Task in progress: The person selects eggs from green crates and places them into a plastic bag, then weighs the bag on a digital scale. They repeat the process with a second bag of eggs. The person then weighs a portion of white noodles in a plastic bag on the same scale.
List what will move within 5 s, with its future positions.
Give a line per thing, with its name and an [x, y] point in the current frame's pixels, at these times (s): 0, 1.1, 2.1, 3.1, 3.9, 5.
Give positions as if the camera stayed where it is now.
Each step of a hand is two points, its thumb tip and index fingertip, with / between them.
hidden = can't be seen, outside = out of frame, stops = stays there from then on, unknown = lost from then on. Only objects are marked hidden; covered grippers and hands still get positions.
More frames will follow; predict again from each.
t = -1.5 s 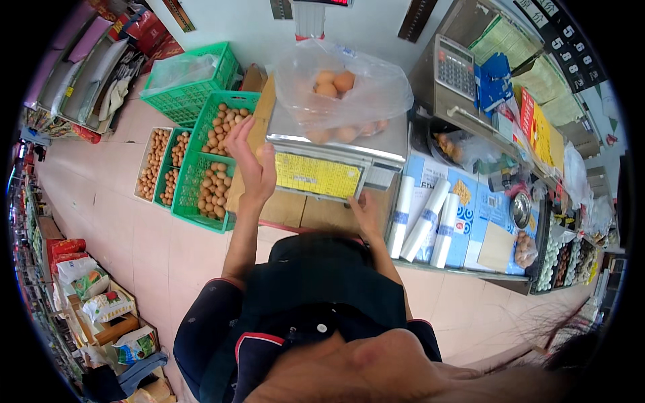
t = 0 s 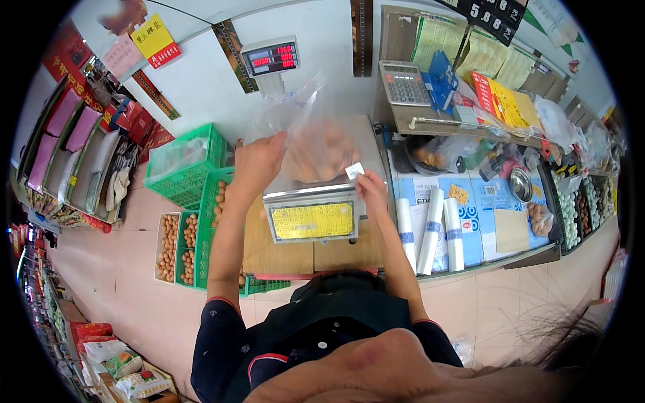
left hand: [281, 147]/[283, 138] [290, 145]/[288, 135] [319, 138]/[321, 104] [300, 124]/[296, 123] [299, 125]/[309, 128] [307, 140]/[315, 117]
right hand: [358, 176]/[359, 179] [353, 123]/[358, 115] [336, 84]/[345, 78] [341, 114]/[336, 117] [330, 112]/[332, 116] [314, 137]/[314, 119]

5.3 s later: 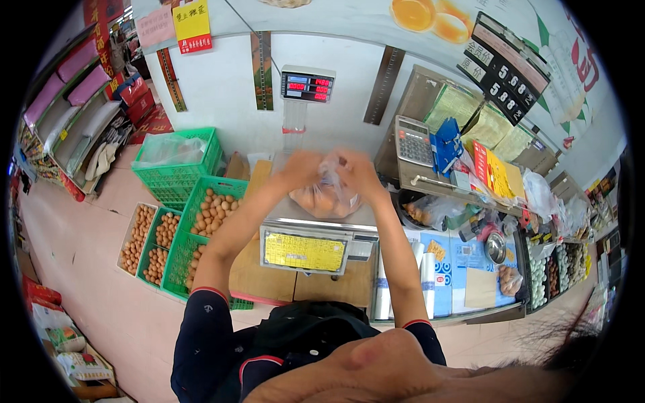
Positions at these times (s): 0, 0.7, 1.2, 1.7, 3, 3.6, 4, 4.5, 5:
clear plastic bag of brown eggs: [326, 194] [323, 195] [320, 194] [323, 190] [323, 197] [325, 196] [328, 195] [335, 193] [362, 214]
small white price label: hidden hidden hidden hidden hidden hidden hidden [345, 202] [372, 209]
left hand: [321, 174]/[327, 159] [325, 175]/[326, 167] [335, 154]/[328, 171] [334, 146]/[330, 150] [327, 168]/[327, 160] [320, 170]/[320, 170] [303, 183]/[314, 174] [323, 184]/[333, 165] [354, 184]/[356, 164]
right hand: [334, 166]/[333, 161] [334, 177]/[337, 156] [327, 172]/[325, 181] [328, 194]/[327, 202] [331, 170]/[332, 160] [329, 172]/[333, 166] [340, 181]/[342, 174] [370, 275]/[375, 267] [378, 357]/[383, 354]

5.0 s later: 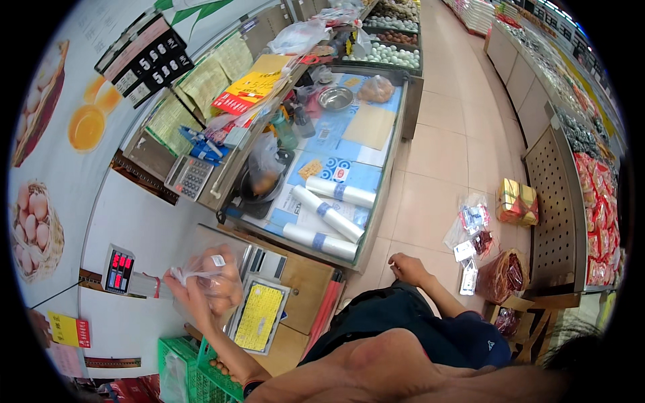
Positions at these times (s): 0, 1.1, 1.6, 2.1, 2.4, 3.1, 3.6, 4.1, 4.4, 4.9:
clear plastic bag of brown eggs: [214, 279] [442, 147] [399, 80] [360, 63] [351, 74] [342, 86] stops
clear plastic bag of white food: hidden hidden hidden [327, 160] [327, 160] [327, 160] [327, 160] [327, 160] [327, 160] [327, 174]
stainless steel bowl: [335, 98] [335, 98] [335, 98] [336, 102] [339, 111] [354, 113] stops
left hand: [190, 276]/[176, 267] [440, 128]/[436, 114] [346, 103]/[346, 106] [339, 115]/[344, 122] [345, 129]/[343, 135] [366, 132]/[364, 139] [398, 157]/[387, 167] [415, 181]/[414, 189] [423, 193]/[421, 202] [436, 192]/[435, 202]
right hand: [393, 267]/[391, 262] [436, 138]/[428, 123] [406, 68]/[398, 59] [360, 56]/[352, 51] [346, 67]/[341, 64] [341, 80]/[336, 77] [371, 112]/[363, 110] [377, 139]/[367, 138] [365, 149]/[349, 144] [325, 183]/[305, 175]

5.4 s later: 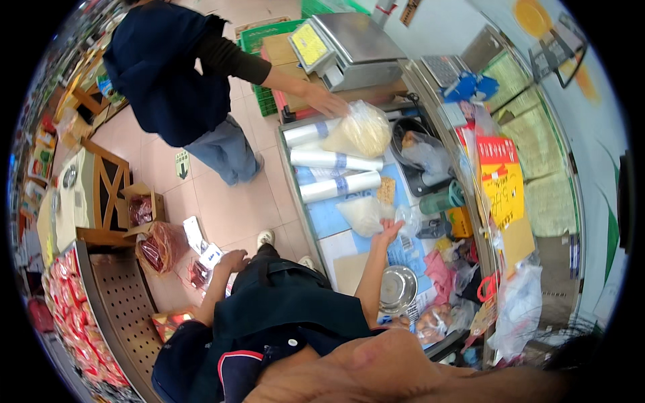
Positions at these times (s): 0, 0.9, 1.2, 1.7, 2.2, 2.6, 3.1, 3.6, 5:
clear plastic bag of white food: [369, 216] [294, 148] [273, 120] [349, 29] [363, 31] stops
left hand: [251, 260]/[246, 255] [251, 167]/[262, 159] [239, 153]/[248, 151] [207, 141]/[208, 142] [196, 133]/[202, 131] [209, 83]/[216, 85] [224, 71]/[229, 74] [216, 78]/[220, 83] [355, 33]/[360, 10]
right hand: [406, 220]/[391, 225] [354, 130]/[332, 148] [318, 84]/[298, 95] outside/[375, 9] outside/[374, 9] [322, 66]/[325, 66] [238, 133]/[241, 133] [233, 121]/[236, 121] [287, 117]/[305, 121]

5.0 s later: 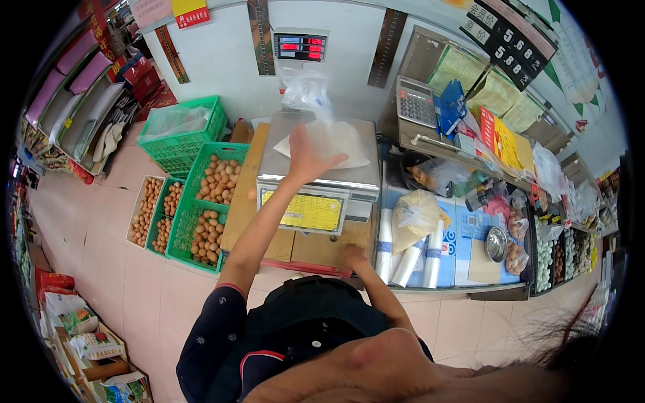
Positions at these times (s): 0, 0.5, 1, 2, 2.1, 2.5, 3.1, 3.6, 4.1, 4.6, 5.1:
left hand: [340, 156]/[303, 122] [328, 130]/[321, 123] [319, 110]/[319, 111] [312, 179]/[309, 158] [321, 180]/[323, 158] [314, 164]/[314, 157] [298, 229]/[290, 199] [306, 231]/[306, 200] [312, 231]/[315, 202] [304, 247]/[303, 235] [302, 266]/[287, 252]
right hand: [338, 271]/[347, 254] [337, 269]/[345, 254] [318, 169]/[341, 135] [340, 250]/[350, 244] [337, 258]/[349, 249] [333, 260]/[346, 249] [335, 261]/[347, 248] [340, 272]/[347, 246] unknown

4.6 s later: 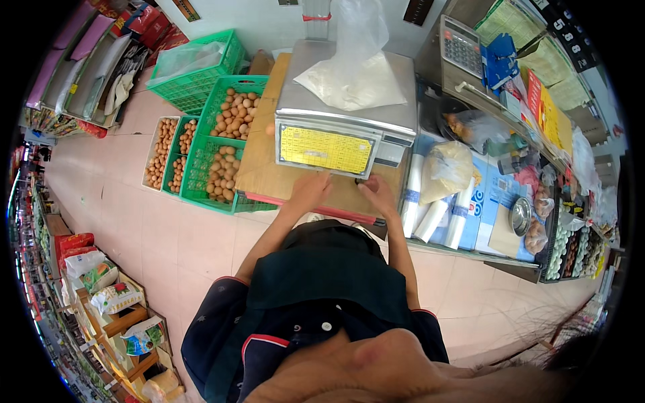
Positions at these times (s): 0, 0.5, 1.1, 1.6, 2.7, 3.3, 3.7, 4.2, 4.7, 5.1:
clear plastic bag of white food: [352, 78] [352, 78] [352, 78] [352, 78] [352, 78] [349, 76] [350, 76] [366, 76] [366, 87] [361, 90]
small white price label: hidden hidden hidden [382, 152] hidden [369, 88] [372, 92] hidden hidden hidden
left hand: [327, 189]/[327, 175] [323, 208]/[308, 191] [325, 203]/[305, 188] [324, 204]/[305, 189] [320, 196]/[314, 194] [337, 28]/[352, 25] [295, 18]/[293, 14] [343, 75]/[349, 41] [375, 69]/[370, 44] [387, 49]/[386, 41]
right hand: [360, 190]/[368, 180] [361, 173]/[369, 176] [389, 168]/[385, 168] [387, 143]/[384, 145] [362, 118]/[381, 92] [404, 42]/[402, 35] [455, 61]/[462, 53] [452, 34]/[461, 36] [387, 11]/[395, 9] [363, 79]/[389, 50]

